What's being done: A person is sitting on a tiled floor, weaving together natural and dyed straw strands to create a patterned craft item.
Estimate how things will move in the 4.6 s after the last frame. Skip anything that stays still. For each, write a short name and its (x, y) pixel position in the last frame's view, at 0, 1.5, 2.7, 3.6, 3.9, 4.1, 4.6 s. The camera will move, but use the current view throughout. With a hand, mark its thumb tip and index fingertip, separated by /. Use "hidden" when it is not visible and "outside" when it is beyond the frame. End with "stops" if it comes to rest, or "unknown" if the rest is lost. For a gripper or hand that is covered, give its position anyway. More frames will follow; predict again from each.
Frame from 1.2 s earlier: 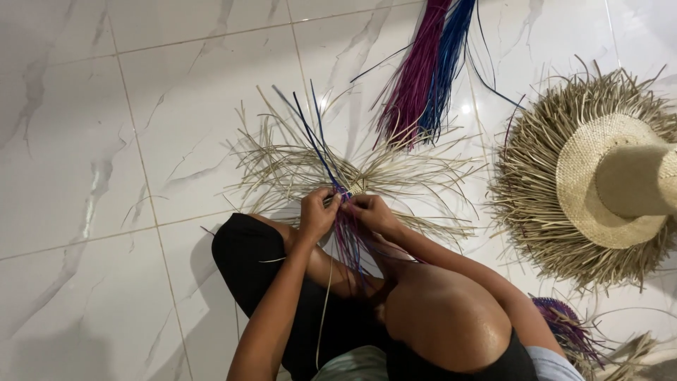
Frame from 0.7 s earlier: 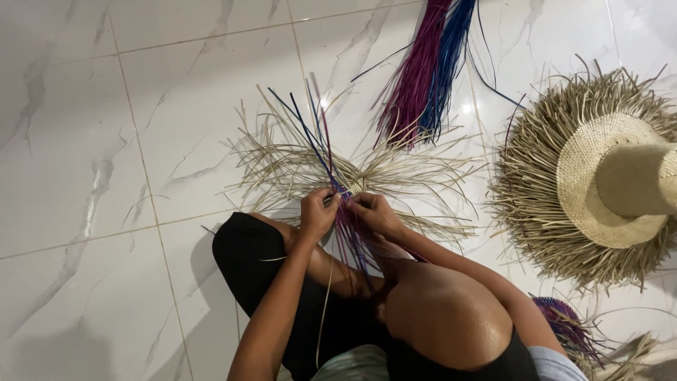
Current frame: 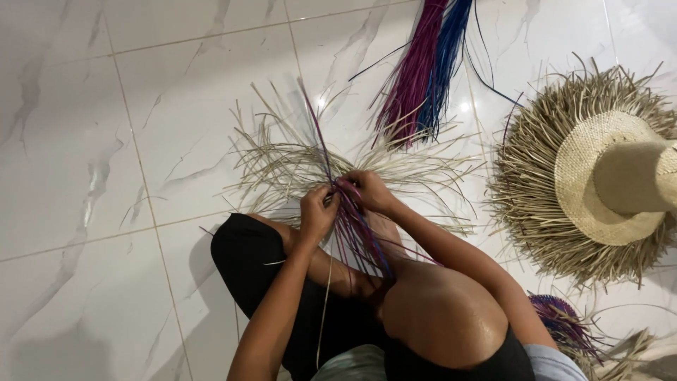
right hand: (340, 185)/(339, 184) (343, 190)/(343, 184) (347, 189)/(347, 190) (345, 184)/(349, 179) (346, 189)/(349, 183) (351, 194)/(353, 191) (353, 204)/(353, 209)

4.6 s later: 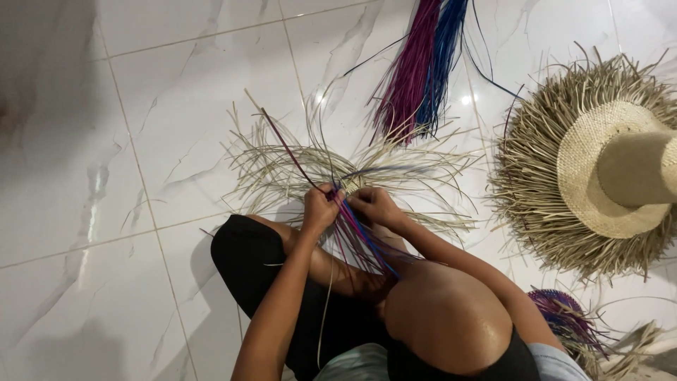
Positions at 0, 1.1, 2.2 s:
right hand: (350, 202)/(351, 207) (347, 189)/(349, 184) (348, 171)/(346, 176)

